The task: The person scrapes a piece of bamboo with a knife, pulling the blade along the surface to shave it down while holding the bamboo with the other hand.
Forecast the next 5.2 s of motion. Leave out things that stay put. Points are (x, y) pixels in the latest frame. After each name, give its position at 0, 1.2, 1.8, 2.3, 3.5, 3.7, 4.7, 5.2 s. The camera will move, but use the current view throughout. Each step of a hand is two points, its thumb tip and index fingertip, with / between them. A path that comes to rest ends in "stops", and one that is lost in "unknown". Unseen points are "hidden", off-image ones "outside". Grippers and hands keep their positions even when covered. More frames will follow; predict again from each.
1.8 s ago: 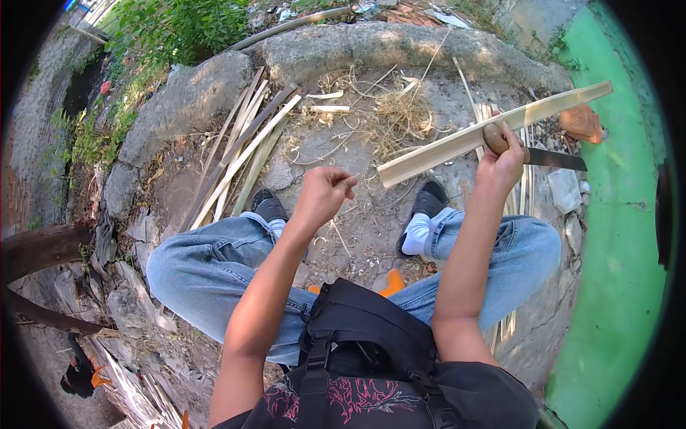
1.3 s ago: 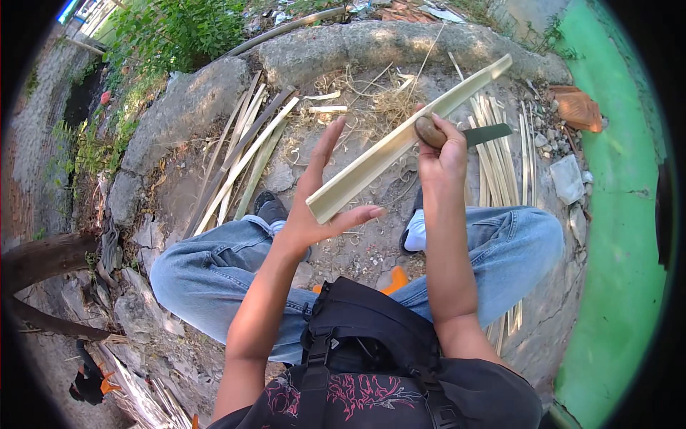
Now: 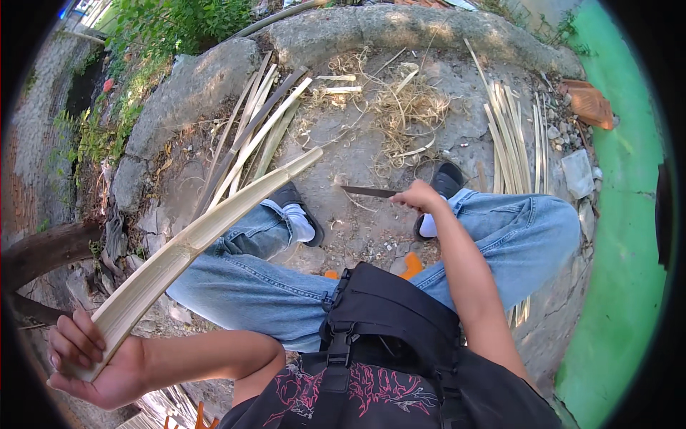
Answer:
wide split bamboo slat: (198, 238) (205, 234) (244, 191) (236, 197) (315, 181) (315, 184) (332, 175) (333, 169)
long knife with wooden handle: (381, 193) (370, 117) (426, 123) (330, 158) (281, 203) (283, 201) (325, 163) (327, 148)
left hand: (57, 378)/(68, 362) (65, 368)/(80, 344) (79, 329)/(104, 259) (73, 302)/(106, 280) (158, 298)/(205, 265) (173, 304)/(214, 271) (197, 287)/(226, 260) (203, 271)/(230, 248)
right hand: (389, 200)/(403, 205) (379, 117)/(393, 128) (432, 141)/(441, 148) (354, 196)/(365, 198) (353, 252)/(374, 267) (364, 231)/(379, 251) (364, 201)/(380, 224) (358, 198)/(378, 222)

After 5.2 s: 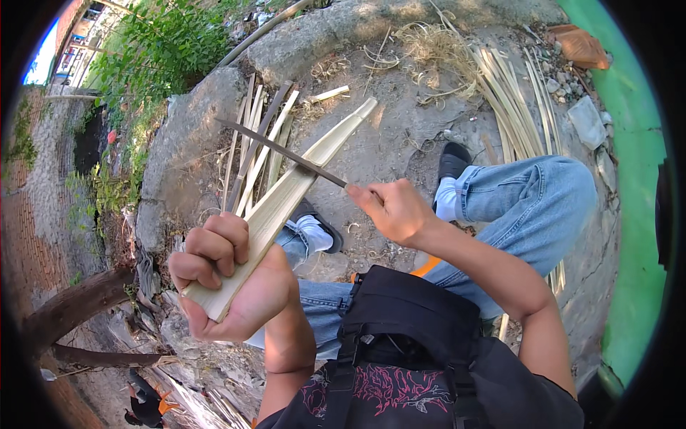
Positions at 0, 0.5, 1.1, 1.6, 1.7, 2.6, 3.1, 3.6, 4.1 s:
wide split bamboo slat: (287, 193) (278, 199) (245, 203) (255, 206) (261, 194) (279, 191) (284, 196) (290, 193) (281, 198)
long knife with wooden handle: (304, 164) (306, 160) (299, 158) (305, 164) (337, 149) (260, 212) (289, 168) (262, 196) (289, 164)
left hand: (187, 305)/(213, 281) (190, 305)/(218, 278) (198, 292)/(231, 266) (200, 295)/(236, 269) (201, 293)/(230, 269) (180, 281)/(211, 274) (193, 286)/(219, 280) (199, 297)/(225, 287) (192, 274)/(215, 278)
right hand: (343, 206)/(374, 223) (347, 190)/(377, 209) (356, 192)/(384, 205) (361, 198)/(387, 213) (370, 172)/(395, 196) (331, 230)/(363, 243) (340, 196)/(368, 218) (333, 210)/(368, 229) (342, 203)/(372, 224)

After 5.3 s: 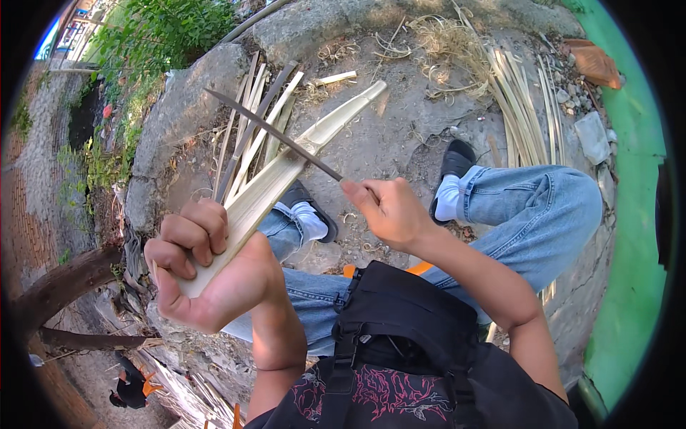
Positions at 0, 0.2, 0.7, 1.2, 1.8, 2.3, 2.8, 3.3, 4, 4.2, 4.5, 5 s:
wide split bamboo slat: (273, 180) (276, 173) (272, 192) (275, 177) (277, 175) (264, 167) (260, 207) (245, 207) (245, 199) (246, 206) (253, 195) (245, 198)
long knife with wooden handle: (295, 147) (335, 134) (276, 160) (336, 136) (348, 129) (338, 124) (308, 162) (259, 194) (312, 154) (260, 194) (297, 163) (260, 183)
left hand: (154, 267)/(186, 266) (154, 265)/(183, 264) (158, 288)/(183, 290) (146, 267)/(170, 268) (145, 273)/(168, 277) (134, 254)/(157, 257) (102, 345)/(133, 339) (96, 329)/(123, 327) (93, 311)/(118, 314) (93, 322)/(118, 323) (94, 313)/(118, 314) (92, 309)/(115, 313)
right hand: (355, 171)/(378, 199) (363, 160)/(384, 190) (343, 183)/(372, 208) (359, 157)/(381, 185) (355, 164)/(379, 194) (359, 150)/(381, 181) (345, 199)/(368, 227) (333, 209)/(362, 235) (346, 182)/(369, 211) (334, 206)/(365, 227) (337, 193)/(362, 220) (323, 206)/(350, 224)

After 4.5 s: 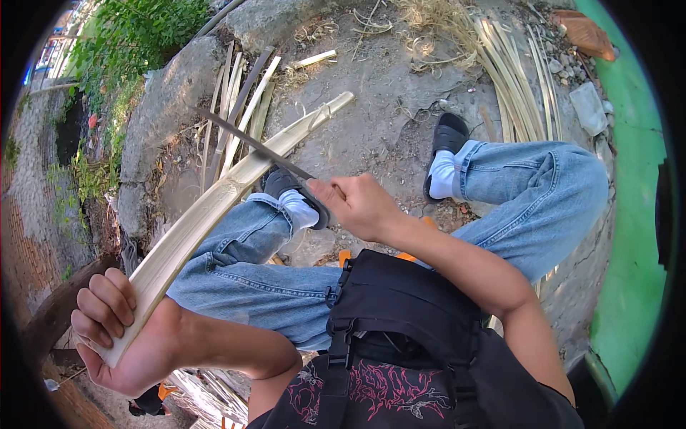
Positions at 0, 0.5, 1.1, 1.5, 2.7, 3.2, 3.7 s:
long knife with wooden handle: (270, 154) (232, 181) (291, 144) (232, 186) (312, 131) (299, 133) (303, 130)
left hand: (82, 344)/(105, 341) (80, 341)/(102, 340) (82, 350)/(103, 347) (78, 336)/(99, 338) (79, 327)/(98, 328) (77, 329)/(97, 331) (77, 334)/(97, 334)
right hand: (316, 182)/(347, 208) (300, 199)/(334, 213) (339, 166)/(364, 190) (298, 206)/(334, 207) (349, 171)/(352, 169) (341, 173)/(344, 170) (343, 170)/(347, 165)

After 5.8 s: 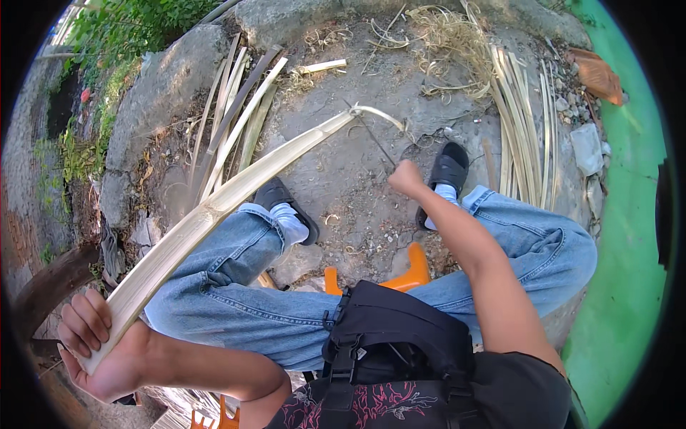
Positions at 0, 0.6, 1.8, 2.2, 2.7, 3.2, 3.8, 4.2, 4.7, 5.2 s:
wide split bamboo slat: (220, 204) (218, 204) (212, 207) (196, 236) (222, 336) (221, 291) (226, 260) (228, 255) (227, 245) (234, 236)
long knife with wooden handle: (377, 143) (370, 141) (381, 145) (360, 113) (286, 207) (323, 178) (320, 167) (310, 177) (326, 170) (282, 184)
left hand: (68, 354)/(84, 356) (63, 354)/(78, 356) (66, 350)/(81, 354) (74, 381)/(96, 366) outside/(167, 411) (130, 407)/(144, 386) (112, 392)/(128, 383) (120, 404)/(135, 395) (110, 392)/(128, 385) (107, 393)/(125, 387)
right hand: (382, 180)/(384, 176) (402, 167)/(403, 164) (398, 169)/(402, 172) (369, 152)/(386, 169) (338, 264)/(360, 277) (355, 207)/(378, 233) (351, 219)/(363, 220) (348, 230)/(353, 226) (355, 218)/(358, 215) (342, 230)/(344, 225)

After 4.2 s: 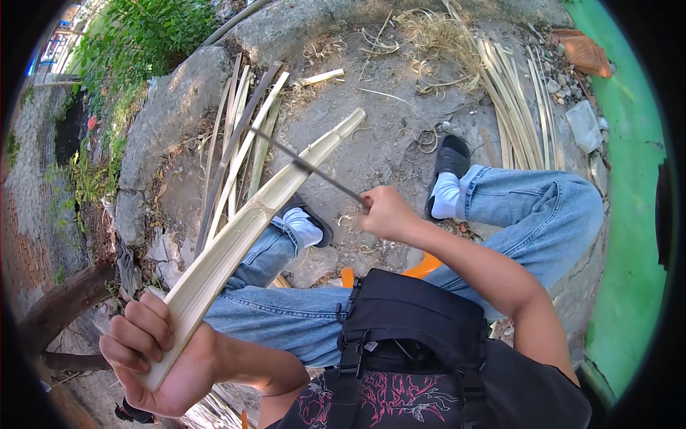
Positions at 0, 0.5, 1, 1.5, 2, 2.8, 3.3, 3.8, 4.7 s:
wide split bamboo slat: (247, 225) (246, 218) (252, 213) (253, 214) (250, 212) (245, 215) (248, 216) (251, 208) (251, 204)
long knife with wooden handle: (318, 173) (334, 168) (293, 183) (331, 158) (359, 148) (323, 158) (319, 156) (346, 143) (356, 143)
left hand: (124, 371)/(142, 367) (115, 358)/(137, 356) (112, 359)/(134, 360) (112, 360)/(135, 363) (109, 357)/(132, 357) (107, 358)/(127, 358) (109, 363)/(131, 359) (115, 364)/(132, 362) (116, 371)/(131, 368)
right hand: (358, 219)/(363, 216) (364, 211)/(367, 208) (353, 222)/(354, 218) (361, 215)/(364, 211) (370, 191)/(374, 192) (358, 202)/(361, 201) (356, 203)/(358, 202) (369, 189)/(371, 188) (373, 189)/(375, 188)

